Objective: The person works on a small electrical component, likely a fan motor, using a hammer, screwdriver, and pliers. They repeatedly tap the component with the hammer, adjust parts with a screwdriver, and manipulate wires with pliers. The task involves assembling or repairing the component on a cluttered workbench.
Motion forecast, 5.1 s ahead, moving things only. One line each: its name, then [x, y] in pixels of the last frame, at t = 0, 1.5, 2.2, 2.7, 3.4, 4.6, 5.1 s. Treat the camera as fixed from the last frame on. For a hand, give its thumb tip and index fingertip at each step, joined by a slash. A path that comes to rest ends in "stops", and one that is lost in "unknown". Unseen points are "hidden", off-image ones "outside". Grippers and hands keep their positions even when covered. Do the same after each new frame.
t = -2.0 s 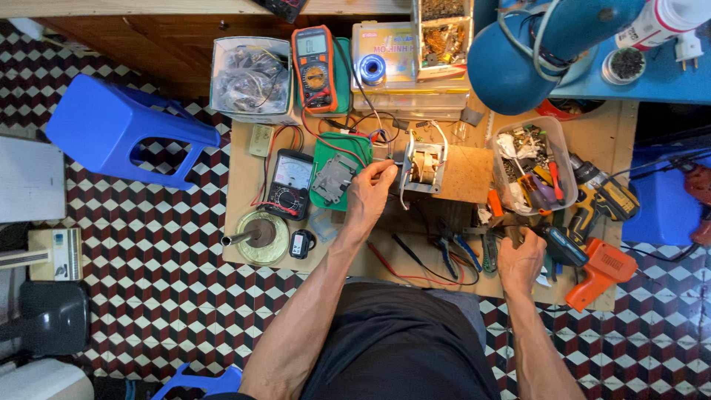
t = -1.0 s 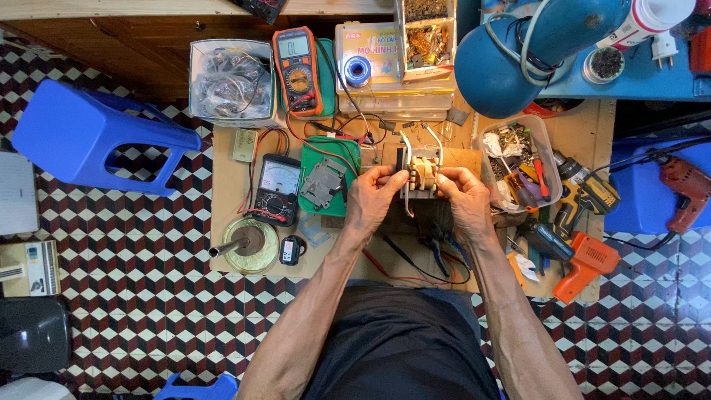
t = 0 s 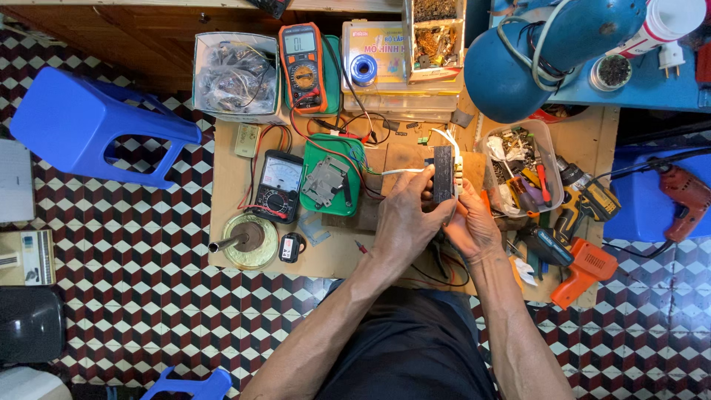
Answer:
small transformer with white leads: [446, 174] [435, 182] [412, 163] [430, 163] [455, 171] [436, 170] [436, 170]
flat metal blade with a hole: hidden hidden hidden hidden [503, 234] [396, 189] [401, 178]
left hand: [451, 200]/[432, 168] [448, 221]/[426, 147] [399, 170]/[385, 145] [430, 188]/[399, 144] [449, 204]/[437, 146] [396, 189]/[404, 186] [400, 179]/[402, 173]
right hand: [459, 183]/[449, 173] [451, 190]/[440, 186] [521, 246]/[510, 253] [478, 238]/[479, 233] [500, 244]/[508, 242] [445, 221]/[449, 201] [498, 245]/[525, 240]

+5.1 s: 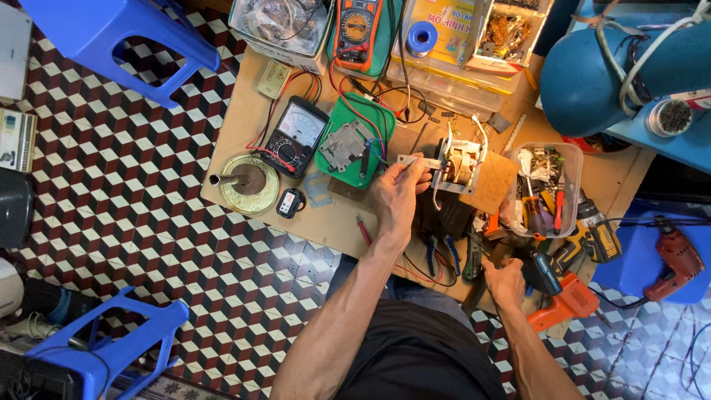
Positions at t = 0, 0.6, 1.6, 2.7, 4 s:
wooden-handled hammer: [482, 280] [520, 282] [479, 90] [473, 83] [452, 89]
flat metal blade with a hole: [419, 162] [421, 151] [414, 145] [429, 149] hidden
left hand: [418, 162]/[421, 157] [421, 151]/[425, 153] [428, 148]/[433, 165] [429, 149]/[437, 160] [429, 154]/[440, 160]
right hand: [483, 261]/[509, 264] [510, 289]/[522, 280] [405, 126]/[411, 126] [397, 117]/[397, 114] [380, 132]/[384, 124]

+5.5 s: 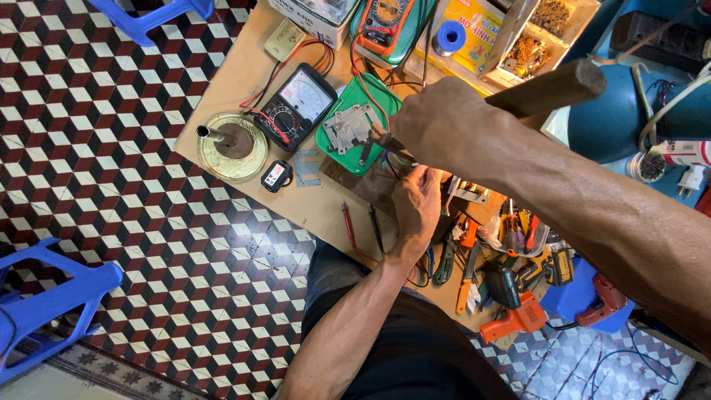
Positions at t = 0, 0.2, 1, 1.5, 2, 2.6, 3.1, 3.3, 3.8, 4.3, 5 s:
wooden-handled hammer: [494, 109] [489, 110] [501, 112] [487, 288] [491, 263] stops
flat metal blade with a hole: hidden hidden hidden [422, 165] [420, 167] [354, 168] [291, 148] [373, 180] [504, 216] [494, 200] [475, 197]
E-shaped steel lamination: hidden hidden hidden hidden hidden [428, 218] [349, 174] hidden hidden hidden hidden
left hand: [434, 163]/[435, 179] [433, 163]/[434, 176] [437, 163]/[430, 180] [428, 171]/[426, 174] [423, 169]/[419, 165] [342, 163]/[345, 167] [278, 145]/[283, 148] [350, 164]/[357, 169] [446, 212]/[431, 175] [469, 212]/[458, 160] [471, 216]/[461, 162]
right hand: [417, 141]/[418, 136] [411, 144]/[415, 135] [424, 137]/[428, 134] [497, 290]/[487, 308] [492, 206]/[482, 205] [446, 240]/[440, 231] [344, 173]/[343, 167] [409, 205]/[388, 194] [514, 220]/[509, 214] [504, 198]/[497, 195] [480, 196]/[471, 194]

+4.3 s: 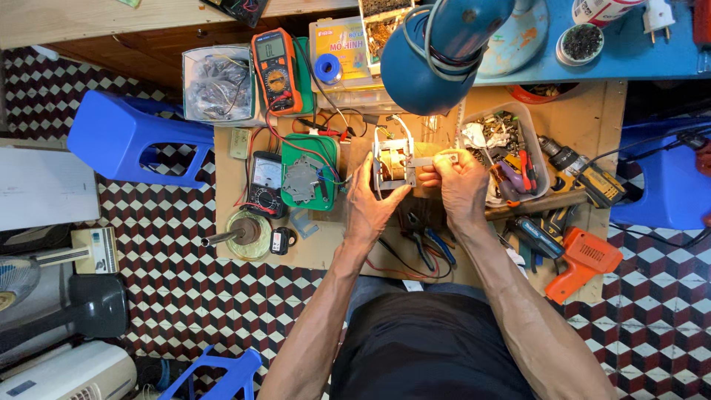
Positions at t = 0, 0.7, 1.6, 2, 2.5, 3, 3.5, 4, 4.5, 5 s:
small transformer with white leads: [392, 163] [392, 165] [411, 165] [382, 168] [382, 168] [389, 168] [388, 165] [382, 169] stops
flat metal blade with a hole: [432, 161] [424, 166] [441, 195] [428, 234] [424, 202] [427, 165] [423, 165] [419, 168] [425, 167] [431, 166]
short I-shaped steel lamination: hidden hidden hidden [406, 184] [291, 182] hidden hidden hidden hidden hidden
left hand: [407, 187]/[368, 152] [408, 190]/[369, 153] [423, 193]/[412, 134] [384, 205]/[381, 193] [290, 186]/[288, 182] [402, 192]/[362, 154] [404, 184]/[367, 145] [427, 198]/[424, 181] [422, 180]/[424, 163] [418, 183]/[423, 158]
right hand: [438, 154]/[435, 155] [425, 164]/[421, 165] [440, 166]/[431, 174] [410, 204]/[409, 207] [421, 198]/[423, 174] [426, 162]/[430, 154] [424, 162]/[425, 163] [427, 163]/[425, 164] [448, 160]/[439, 156] [465, 227]/[461, 217]

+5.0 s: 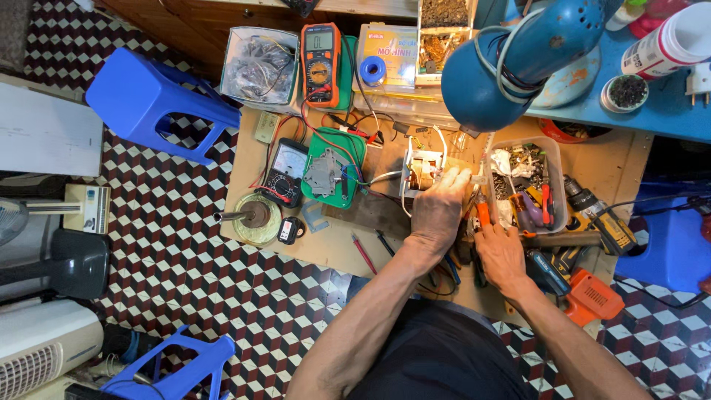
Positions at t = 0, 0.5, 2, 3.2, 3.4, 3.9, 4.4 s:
wooden-handled hammer: [540, 239] [543, 265] [504, 252] stops
right hand: [484, 247]/[481, 237] [488, 266]/[485, 252] [512, 203]/[511, 205] stops

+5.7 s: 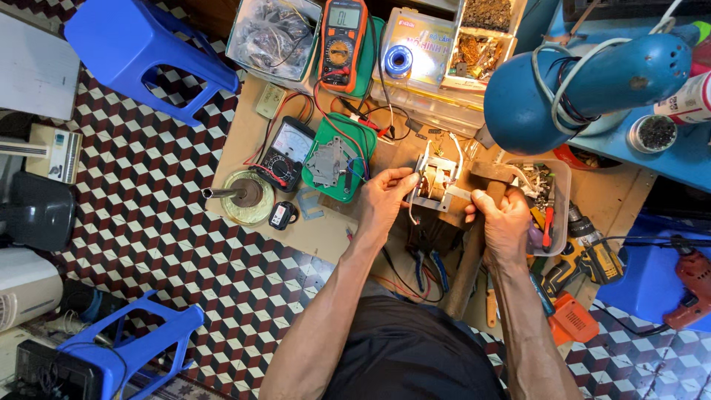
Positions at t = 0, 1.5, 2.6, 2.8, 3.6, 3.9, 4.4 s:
wooden-handled hammer: [473, 242] [482, 240] [493, 244] [495, 246] [512, 272] [515, 272] [503, 278]
left hand: [414, 177]/[411, 171] [407, 181]/[407, 172] [466, 224]/[464, 207] [480, 203]/[489, 204] [467, 193]/[478, 192] [466, 193]/[477, 192] [461, 193]/[472, 190]
right hand: [476, 192]/[482, 187] [489, 191]/[500, 189] [496, 191]/[503, 189] [496, 191]/[504, 185] [530, 222]/[524, 220] [546, 224]/[540, 223] [527, 227]/[520, 230]

